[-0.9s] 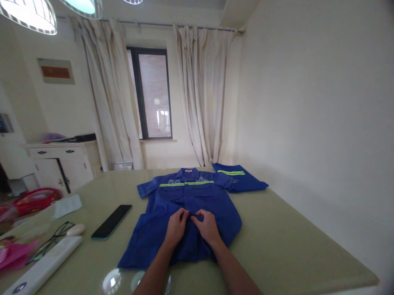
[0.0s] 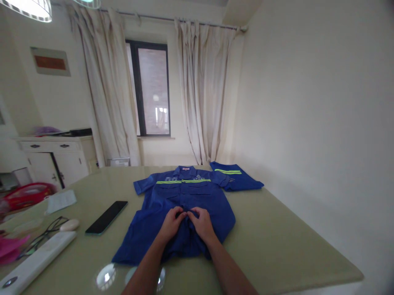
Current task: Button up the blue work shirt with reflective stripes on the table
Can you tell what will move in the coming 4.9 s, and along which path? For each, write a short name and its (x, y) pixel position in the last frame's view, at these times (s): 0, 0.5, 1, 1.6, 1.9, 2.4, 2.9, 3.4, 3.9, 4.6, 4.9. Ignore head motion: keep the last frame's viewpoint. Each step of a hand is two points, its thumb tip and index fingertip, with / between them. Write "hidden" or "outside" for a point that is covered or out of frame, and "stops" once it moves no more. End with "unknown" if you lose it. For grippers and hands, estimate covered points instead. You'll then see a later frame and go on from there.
blue work shirt with reflective stripes: (183, 205) (183, 205) (183, 205) (183, 210) (182, 212) (183, 214) (183, 215) (183, 216) (185, 216) (184, 227) (187, 230)
left hand: (185, 212)/(184, 215) (183, 212)/(183, 214) (180, 217)/(184, 219) (184, 229)/(186, 223) (181, 220)/(184, 221) (184, 210)/(185, 213) (184, 212)/(185, 216) (182, 210)/(183, 213) (185, 214)/(189, 212) (182, 218)/(183, 224) (185, 211)/(187, 213)
right hand: (189, 212)/(189, 211) (188, 214)/(187, 217) (190, 212)/(189, 215) (193, 202)/(191, 207) (185, 210)/(185, 214) (189, 218)/(188, 215) (188, 215)/(187, 214) (186, 215)/(185, 218) (191, 211)/(188, 206) (187, 212)/(186, 213) (189, 214)/(188, 216)

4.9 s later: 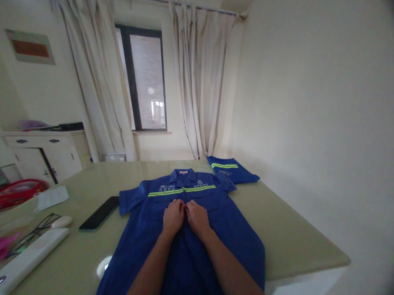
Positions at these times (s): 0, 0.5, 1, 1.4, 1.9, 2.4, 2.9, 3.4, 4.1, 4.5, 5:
blue work shirt with reflective stripes: (185, 223) (185, 224) (186, 229) (185, 231) (186, 233) (187, 233) (191, 231) (185, 220) (189, 218) stops
left hand: (183, 204)/(184, 207) (182, 210)/(188, 206) (187, 228)/(190, 214) (182, 204)/(182, 206) (184, 202)/(186, 202) (188, 211)/(190, 204) (187, 231)/(191, 217) (188, 229)/(194, 211) (191, 230)/(197, 213) stops
right hand: (187, 207)/(186, 210) (189, 206)/(189, 205) (189, 206)/(189, 206) (189, 204)/(188, 206) (188, 205)/(188, 207) (192, 203)/(189, 205) (206, 192)/(202, 193) (199, 216)/(197, 207) (208, 208)/(210, 208) (201, 198)/(206, 199) (205, 199)/(209, 205)

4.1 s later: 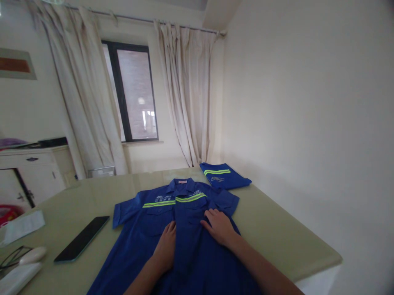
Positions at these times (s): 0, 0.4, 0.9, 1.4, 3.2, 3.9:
blue work shirt with reflective stripes: (182, 233) (181, 230) (181, 231) (184, 230) (114, 196) (114, 196)
darker blue work shirt with reflective stripes: (225, 176) (225, 176) (225, 176) (225, 176) (193, 202) (187, 214)
left hand: (185, 245)/(191, 226) (186, 247)/(192, 227) (186, 247)/(192, 225) (188, 223)/(195, 213) (200, 208)/(204, 205) (180, 219)/(186, 221)
right hand: (202, 219)/(204, 218) (194, 209)/(200, 209) (199, 210)/(203, 215) (200, 209)/(204, 215) unknown

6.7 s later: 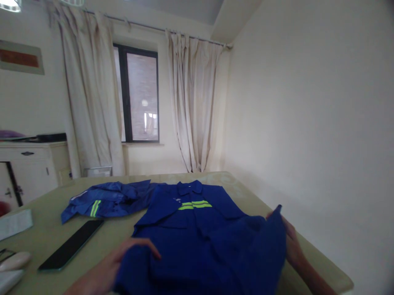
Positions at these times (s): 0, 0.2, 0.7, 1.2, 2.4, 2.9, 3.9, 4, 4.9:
darker blue work shirt with reflective stripes: (200, 236) (199, 240) (187, 211) (190, 233) (190, 233) (188, 224) (187, 218) stops
left hand: (143, 254)/(151, 247) outside/(159, 274) (154, 212)/(161, 207) (120, 258)/(130, 256) (192, 261)/(193, 239) (189, 234)/(190, 221) (191, 237)/(196, 228) (185, 232)/(192, 229) (183, 232)/(188, 232)
right hand: (269, 219)/(262, 216) (266, 248)/(260, 251) (220, 205)/(216, 208) (260, 234)/(255, 241) (198, 263)/(195, 240) (197, 213)/(195, 205) (196, 223)/(198, 229) (191, 228)/(193, 230) (194, 231)/(194, 228)

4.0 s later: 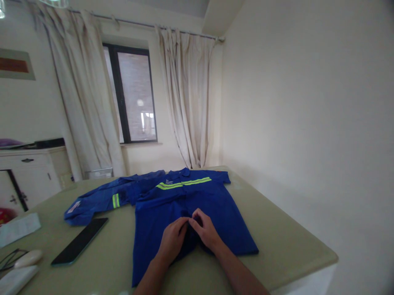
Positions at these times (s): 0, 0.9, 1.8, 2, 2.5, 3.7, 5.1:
darker blue work shirt with reflective stripes: (187, 211) (186, 210) (186, 209) (186, 210) (186, 210) (184, 219) (186, 219)
right hand: (191, 219)/(193, 221) (194, 222)/(194, 219) (194, 221)/(196, 222) (194, 221)/(195, 222) (193, 220)/(196, 222) (191, 221)/(188, 212) (190, 219)/(189, 224)

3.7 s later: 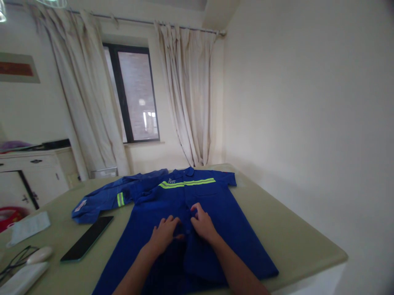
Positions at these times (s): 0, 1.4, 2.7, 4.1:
right hand: (195, 220)/(191, 211) (193, 218)/(193, 223) (194, 222)/(195, 226) (192, 230)/(192, 225)

